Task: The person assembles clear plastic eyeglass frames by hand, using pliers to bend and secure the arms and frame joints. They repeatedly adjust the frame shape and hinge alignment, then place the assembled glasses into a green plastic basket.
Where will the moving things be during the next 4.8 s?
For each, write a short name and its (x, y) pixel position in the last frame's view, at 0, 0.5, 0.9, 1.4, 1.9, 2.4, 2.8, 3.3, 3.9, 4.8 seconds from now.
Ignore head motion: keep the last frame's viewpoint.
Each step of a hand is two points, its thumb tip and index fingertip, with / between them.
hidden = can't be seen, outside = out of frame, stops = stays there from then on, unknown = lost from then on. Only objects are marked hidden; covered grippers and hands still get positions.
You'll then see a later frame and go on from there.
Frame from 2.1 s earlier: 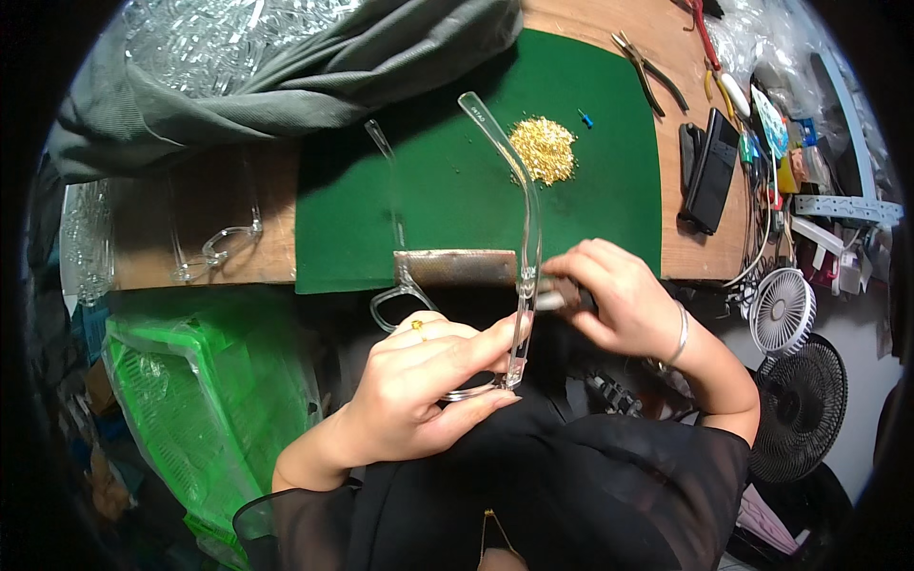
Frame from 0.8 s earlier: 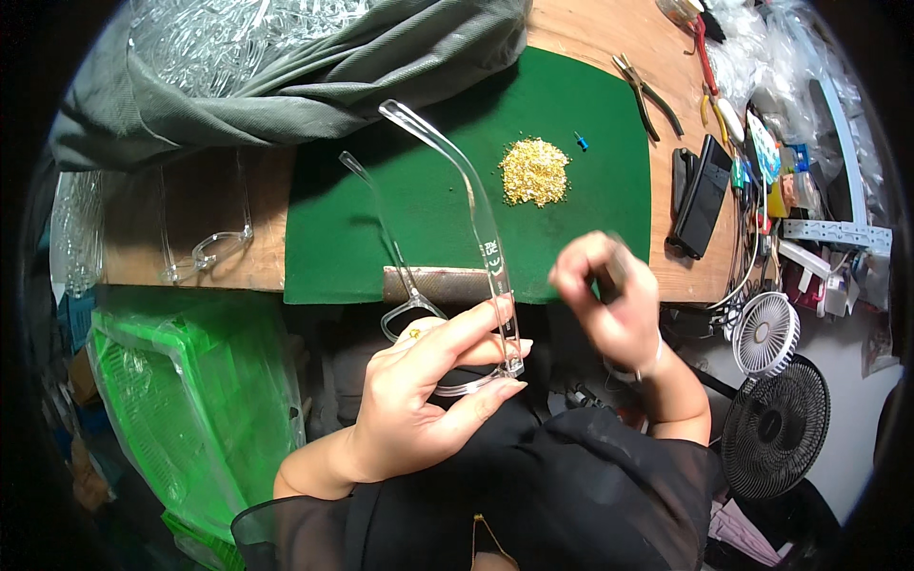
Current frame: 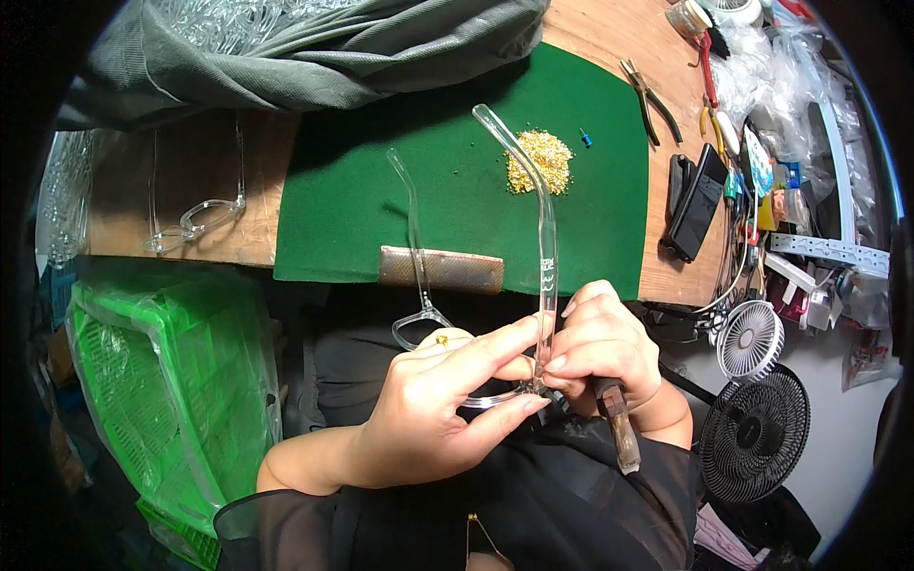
clear plastic eyeglass frame: (457, 331) (457, 328) (460, 327) (462, 328) (438, 323) (425, 324) (442, 321) (459, 338) (401, 325) (210, 232)
pliers with white padded jaws: (611, 400) (611, 395) (624, 397) (551, 373) (545, 389) (545, 384) (537, 384) (524, 378) (528, 333) (531, 278)
left hand: (524, 403)/(532, 315) (520, 403)/(533, 315) (521, 409)/(534, 321) (503, 419)/(539, 354) (498, 412)/(542, 376) (489, 403)/(536, 377) (488, 410)/(528, 365) (489, 417)/(520, 352) (428, 403)/(413, 291) (235, 254)/(207, 220)
right hand: (532, 381)/(545, 359) (527, 383)/(540, 359) (543, 391)/(553, 354) (546, 358)/(542, 337) (545, 360)/(549, 349) (526, 358)/(548, 348) (531, 354)/(533, 338) (531, 364)/(530, 341) (519, 353)/(520, 318) (515, 287)/(520, 271)

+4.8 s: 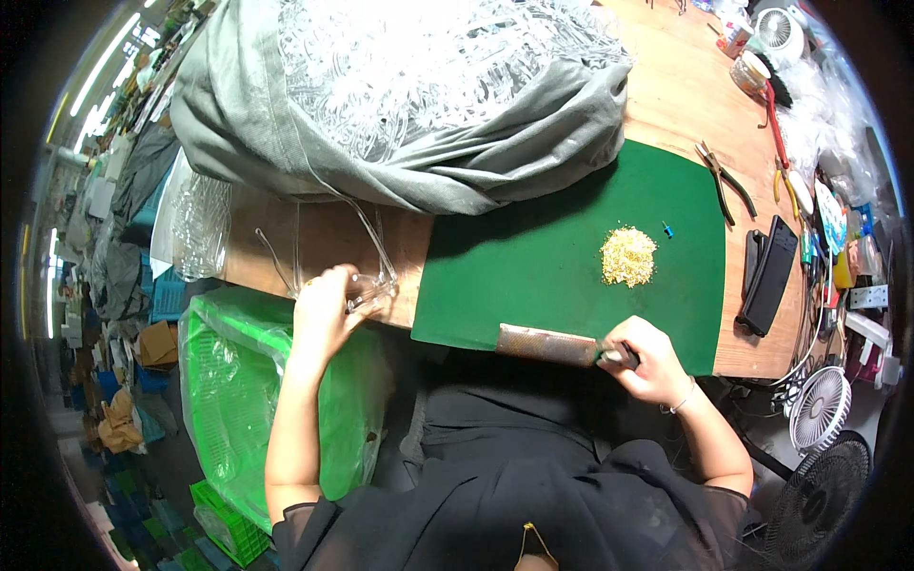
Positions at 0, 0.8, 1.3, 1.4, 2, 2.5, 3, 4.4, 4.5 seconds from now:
clear plastic eyeglass frame: (357, 290) (350, 269) stops
clear plastic eyeglass frame: hidden hidden (440, 247) (479, 281) (509, 324) (517, 332) (545, 359) (551, 364) (553, 365)
pliers with white padded jaws: (618, 355) (619, 325) (630, 335) (614, 316) (638, 299) (651, 309) (653, 438) stops
left hand: (375, 310)/(353, 279) (345, 103)/(327, 86) (306, 239)/(333, 239) (348, 341)/(374, 315) (529, 415)/(520, 327) (577, 418)/(557, 326) (593, 450)/(596, 357) (585, 465)/(602, 374) (584, 467)/(601, 374)
right hand: (605, 362)/(610, 349) (602, 342)/(608, 322) (630, 345)/(630, 326) (621, 325)/(623, 289) (631, 302)/(642, 294) (632, 320)/(634, 314) (590, 426)/(602, 407) (593, 435)/(603, 421) (593, 436)/(603, 421)

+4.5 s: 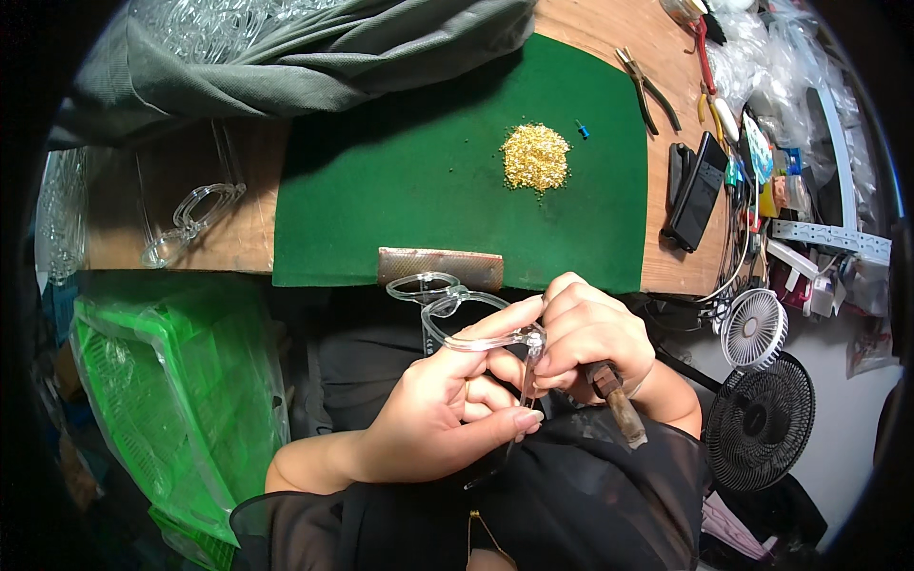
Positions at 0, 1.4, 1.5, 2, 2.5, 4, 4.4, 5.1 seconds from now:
clear plastic eyeglass frame: (454, 297) (446, 297) (446, 294) (444, 293) (443, 294) (453, 287) (443, 290) (418, 282)
pliers with white padded jaws: (608, 385) (598, 376) (594, 377) (594, 383) (554, 357) (546, 381) (538, 379) (548, 320)
left hand: (520, 424)/(521, 302) (512, 429)/(513, 302) (512, 427)/(514, 303) (513, 427)/(519, 306) (498, 430)/(513, 330) (491, 408)/(537, 358) (492, 412)/(529, 347) (489, 400)/(479, 292)
right hand: (526, 385)/(536, 366) (516, 388)/(531, 361) (516, 389)/(531, 363) (516, 390)/(531, 366) (539, 358)/(540, 336) (532, 362)/(545, 352) (533, 363)/(531, 337) (546, 329)/(535, 290)

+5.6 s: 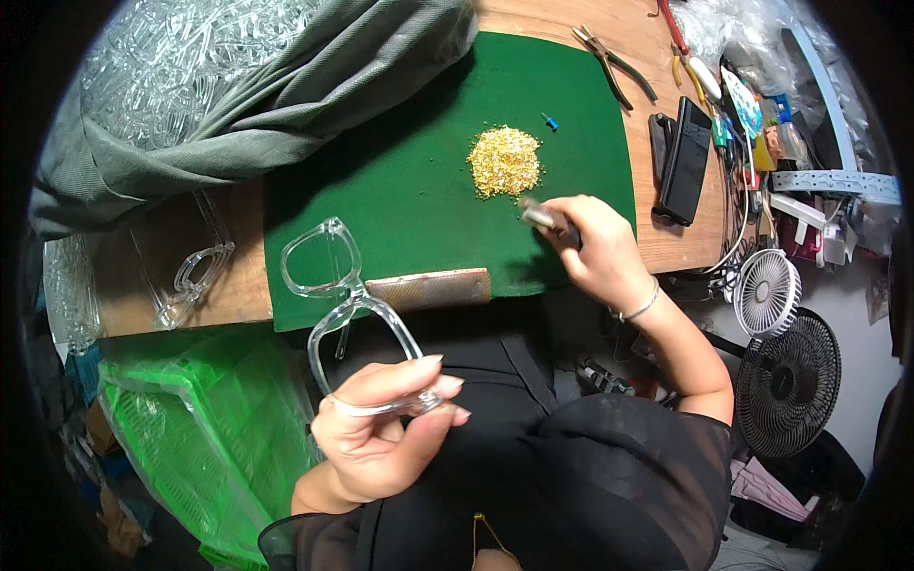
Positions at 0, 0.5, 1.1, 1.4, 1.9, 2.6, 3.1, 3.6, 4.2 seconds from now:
clear plastic eyeglass frame: (356, 293) (377, 309) (433, 324) (434, 326) (434, 322) (428, 322) (436, 322) (430, 322) (427, 320)
pliers with white padded jaws: (558, 226) (532, 210) (599, 392) (594, 387) (596, 383) (594, 389) (595, 386) (556, 359) (541, 388)
left hand: (448, 419)/(428, 357) (491, 399)/(433, 298) (515, 430)/(495, 318) (515, 431)/(499, 322) (517, 431)/(501, 325) (517, 433)/(500, 329) (515, 437)/(502, 327) (507, 441)/(498, 343) (501, 431)/(512, 364)
right hand: (553, 239)/(548, 209) (523, 223)/(533, 208) (521, 399)/(522, 377) (515, 400)/(519, 379) (520, 399)/(524, 381) (517, 402)/(522, 387) (521, 403)/(522, 387) (540, 360)/(533, 340) (541, 374)/(523, 357)

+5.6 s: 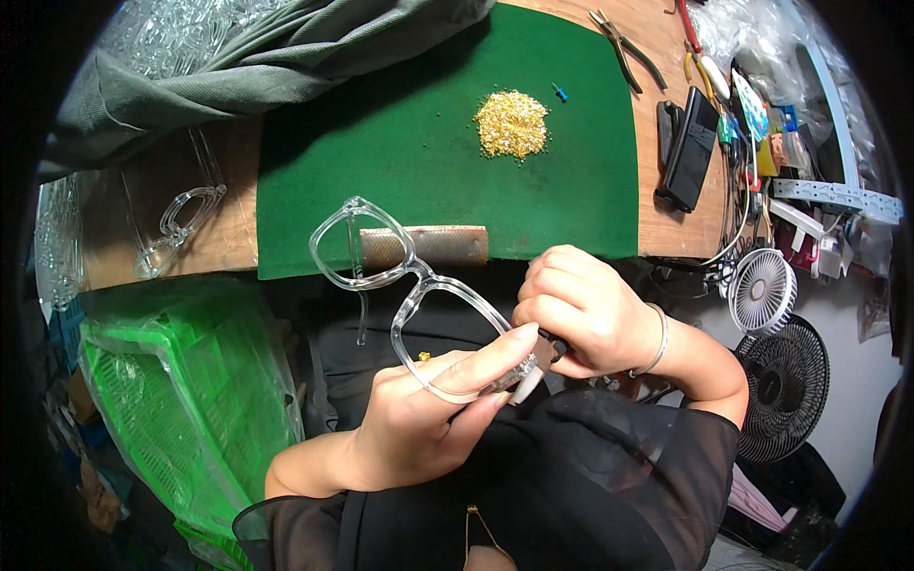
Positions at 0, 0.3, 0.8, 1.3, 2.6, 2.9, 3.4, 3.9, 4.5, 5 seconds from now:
clear plastic eyeglass frame: (423, 273) (422, 272) (363, 249) (360, 201) (460, 204) (470, 212) (475, 214) (466, 222) (539, 285) (571, 336)
pliers with white padded jaws: (541, 354) (536, 343) (513, 212) (544, 165) (591, 360) (585, 363) (586, 361) (581, 345) (531, 368) (542, 375)
left hand: (496, 391)/(526, 329) (498, 393)/(508, 307) (447, 369)/(432, 269) (466, 386)/(459, 323) (491, 357)/(386, 214) (493, 361)/(397, 219) (504, 360)/(406, 222) (497, 366)/(387, 225) (488, 376)/(509, 319) (496, 400)/(534, 363)
right hand: (533, 347)/(531, 320) (531, 344)/(531, 317) (513, 232)/(511, 176) (535, 182)/(546, 168) (505, 366)/(509, 340) (507, 370)/(510, 344) (506, 371)/(511, 343) (527, 334)/(530, 305) (524, 332)/(513, 313) (521, 330)/(521, 316)

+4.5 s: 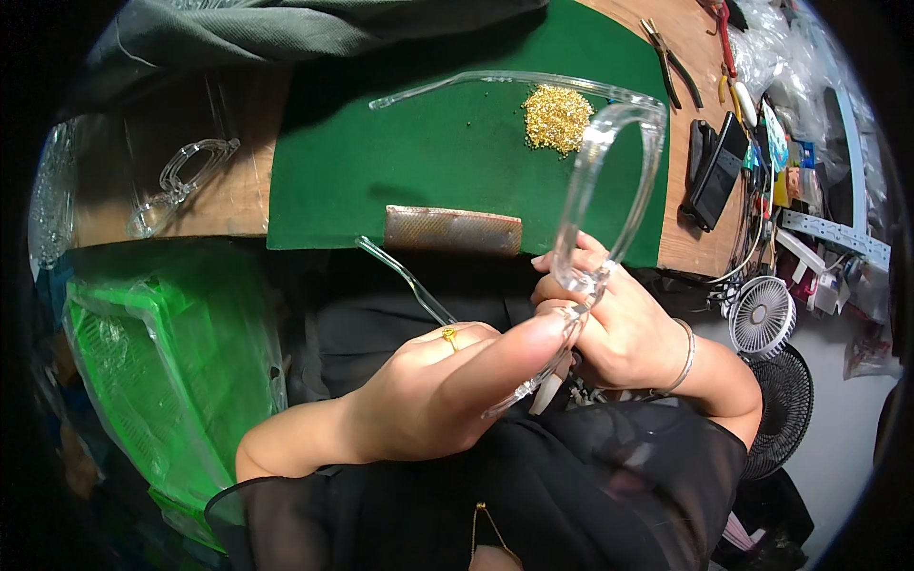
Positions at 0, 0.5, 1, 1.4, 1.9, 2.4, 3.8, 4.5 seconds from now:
clear plastic eyeglass frame: (591, 290) (610, 344) (586, 351) (575, 344) (562, 331) (550, 324) (467, 173) (484, 181)
pliers with white padded jaws: (558, 371) (569, 379) (579, 386) (570, 374) (558, 359) (535, 359) (552, 292) (562, 337)
left hand: (522, 377)/(564, 323) (524, 402)/(573, 369) (512, 390)/(553, 369) (503, 384)/(540, 360) (510, 377)/(555, 348) (497, 363)/(537, 331) (515, 359)/(376, 167) (511, 336)/(426, 173)
right hand: (554, 332)/(547, 313) (551, 330)/(554, 316) (542, 318)/(550, 308) (530, 317)/(544, 310) (546, 330)/(548, 316) (537, 326)/(546, 318) (531, 331)/(527, 307) (538, 379)/(532, 367)

